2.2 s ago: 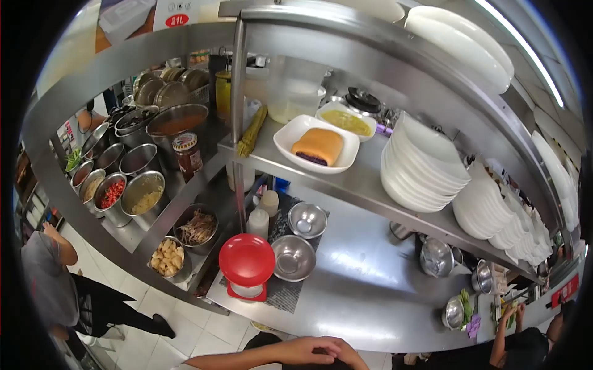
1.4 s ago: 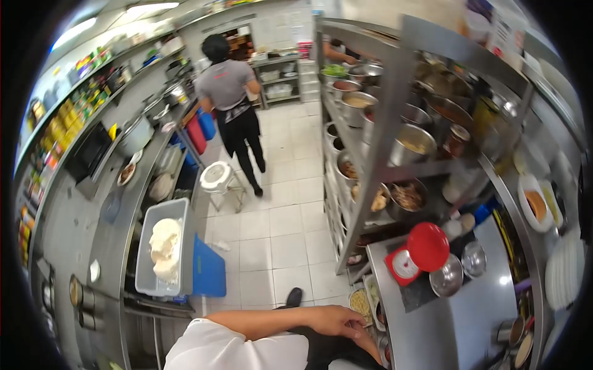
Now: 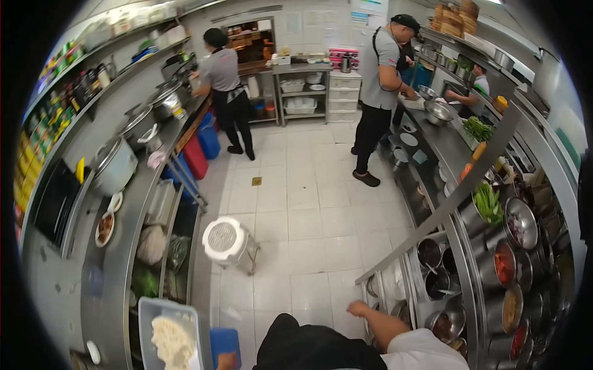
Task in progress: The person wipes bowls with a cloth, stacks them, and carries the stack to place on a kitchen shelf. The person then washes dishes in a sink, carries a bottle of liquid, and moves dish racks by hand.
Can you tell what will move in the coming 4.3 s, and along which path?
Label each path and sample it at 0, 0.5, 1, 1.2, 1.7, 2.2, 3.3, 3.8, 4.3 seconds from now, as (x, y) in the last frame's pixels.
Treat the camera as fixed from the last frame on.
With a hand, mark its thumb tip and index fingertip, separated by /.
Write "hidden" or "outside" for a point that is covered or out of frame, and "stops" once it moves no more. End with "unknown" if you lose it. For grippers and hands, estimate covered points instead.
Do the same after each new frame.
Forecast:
left hand: (233, 354)/(236, 358) (247, 281)/(248, 280) (259, 190)/(259, 193) (263, 208)/(263, 209) (279, 158)/(276, 162) (281, 157)/(282, 160) (327, 97)/(326, 100) (356, 90)/(353, 93) (376, 87)/(374, 89)
right hand: (347, 311)/(352, 314) (330, 256)/(332, 260) (338, 235)/(341, 239) (326, 180)/(329, 184) (339, 170)/(343, 176) (338, 142)/(341, 146) (349, 108)/(352, 112) (371, 92)/(373, 94) (382, 111)/(382, 113)

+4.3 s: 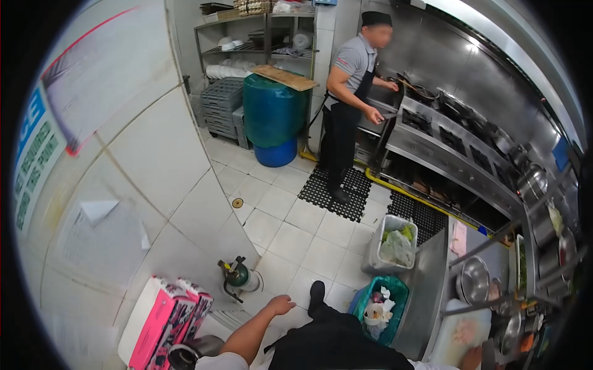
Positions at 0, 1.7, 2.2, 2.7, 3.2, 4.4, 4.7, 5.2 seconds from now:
left hand: (295, 303)/(288, 304) (233, 194)/(233, 197) (227, 179)/(224, 186) (221, 117)/(219, 121) (191, 150)/(191, 155) (179, 127)/(179, 131) (181, 150)/(183, 154) (171, 142)/(171, 144)
right hand: (371, 350)/(374, 353) (310, 110)/(312, 112) (312, 91)/(317, 91) (277, 79)/(283, 72) (218, 81)/(217, 80) (197, 107)/(198, 109) (167, 103)/(167, 104) (149, 107)/(149, 109)

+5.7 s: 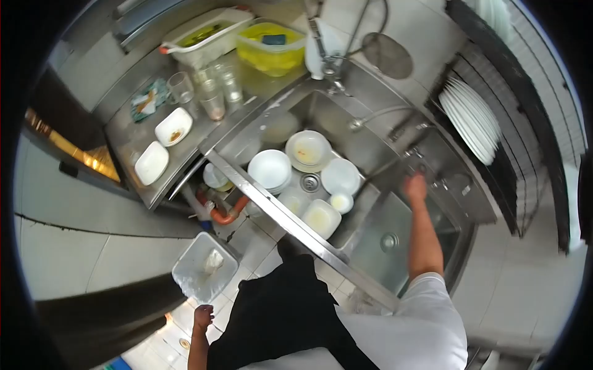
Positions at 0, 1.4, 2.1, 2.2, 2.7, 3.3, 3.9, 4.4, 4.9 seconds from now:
clear drinking glass: (232, 91) (232, 91) (228, 80) (227, 81) (228, 80) (235, 59) (223, 55) (227, 56) (231, 56)
left hand: (211, 308)/(212, 309) (163, 261)/(158, 256) (46, 187)/(27, 194) (46, 191)/(28, 197) (48, 211)/(38, 212) (46, 201)/(36, 202) (49, 213)/(40, 213) (47, 199)/(37, 201) (47, 205)/(38, 206)
right hand: (407, 178)/(416, 172) (302, 187)/(308, 181) (223, 85)/(228, 65) (222, 86)/(227, 66) (231, 85)/(221, 68) (234, 60)/(237, 44) (213, 54)/(214, 50) (202, 56)/(205, 50) (200, 72)/(200, 51)

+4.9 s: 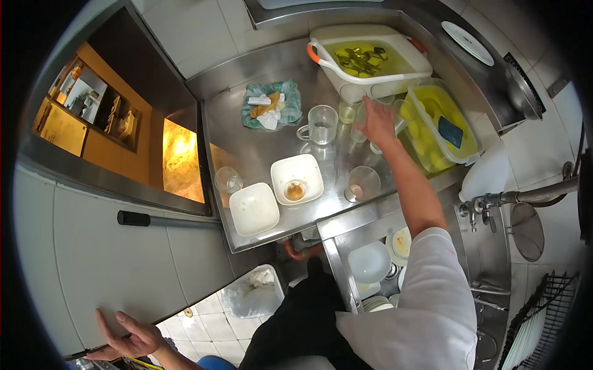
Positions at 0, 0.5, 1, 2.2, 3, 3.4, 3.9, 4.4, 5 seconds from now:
small white sauce cup: (295, 191) (295, 191) (295, 191) (292, 193) (304, 195) (436, 284) (468, 287) (467, 294) (422, 289)
drinking glass with pinkish residue: (361, 185) (363, 185) (402, 142) hidden hidden hidden hidden hidden hidden
left hand: (115, 314)/(98, 312) (116, 316)/(102, 309) (115, 313)/(100, 310) (115, 312)/(101, 309) (117, 312)/(103, 315) (109, 285)/(99, 279) (108, 287)/(94, 284) (110, 280)/(97, 276) (126, 321)/(112, 324)
right hand: (357, 125)/(368, 96) (367, 196)/(369, 164) (392, 146)/(399, 125) (304, 187)/(307, 185) (315, 202)/(317, 196) (435, 285)/(434, 283) (470, 287)/(470, 285) (469, 292)/(466, 293) (423, 286)/(422, 286)

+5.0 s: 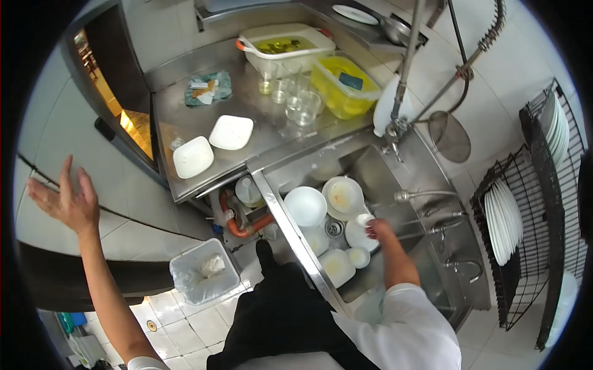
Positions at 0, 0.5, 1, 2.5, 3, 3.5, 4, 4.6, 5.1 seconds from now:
small white sauce cup: (365, 220) (338, 65) hidden hidden hidden hidden hidden hidden hidden
white square bowl: (193, 157) (193, 157) (192, 158) (277, 152) (343, 224) (320, 237) (317, 243) stops
white square bowl: (231, 132) (231, 132) (231, 132) (279, 158) (344, 228) (321, 241) hidden hidden hidden
small clear glass: (174, 142) (174, 142) (174, 142) (174, 142) (174, 142) (174, 142) (174, 142) (174, 138) (263, 102)
left hand: (78, 165)/(70, 150) (76, 169)/(70, 156) (76, 178)/(71, 162) (72, 172)/(64, 169) (64, 172)/(56, 172) (60, 173)/(52, 167) (70, 181)/(62, 171) (74, 180)/(71, 167) (75, 187)/(72, 168)
right hand: (367, 222)/(366, 223) (323, 100)/(320, 105) (208, 162)/(209, 168) (296, 154)/(295, 154) (359, 222)/(362, 224) (334, 229)/(334, 229) (333, 220)/(339, 211) (177, 144)/(175, 142) (256, 112)/(257, 107)

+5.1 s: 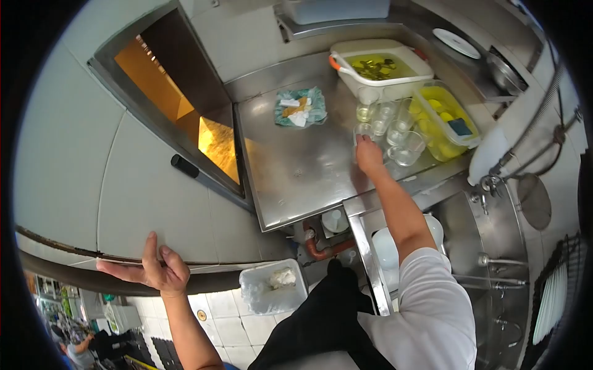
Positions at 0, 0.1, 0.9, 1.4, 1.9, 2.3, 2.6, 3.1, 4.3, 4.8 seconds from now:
left hand: (157, 250)/(151, 234) (155, 252)/(150, 234) (223, 293)/(211, 283) (280, 352)/(276, 342) (294, 336)/(292, 330) (300, 356)/(296, 352) (301, 367)/(295, 363) outside/(302, 367) outside outside
right hand: (359, 149)/(359, 142) (373, 166)/(373, 156) (415, 362)/(417, 360) (412, 362)/(414, 361) (422, 358)/(423, 357) (443, 346)/(447, 342) (482, 305)/(482, 303) (500, 291)/(499, 289) outside outside

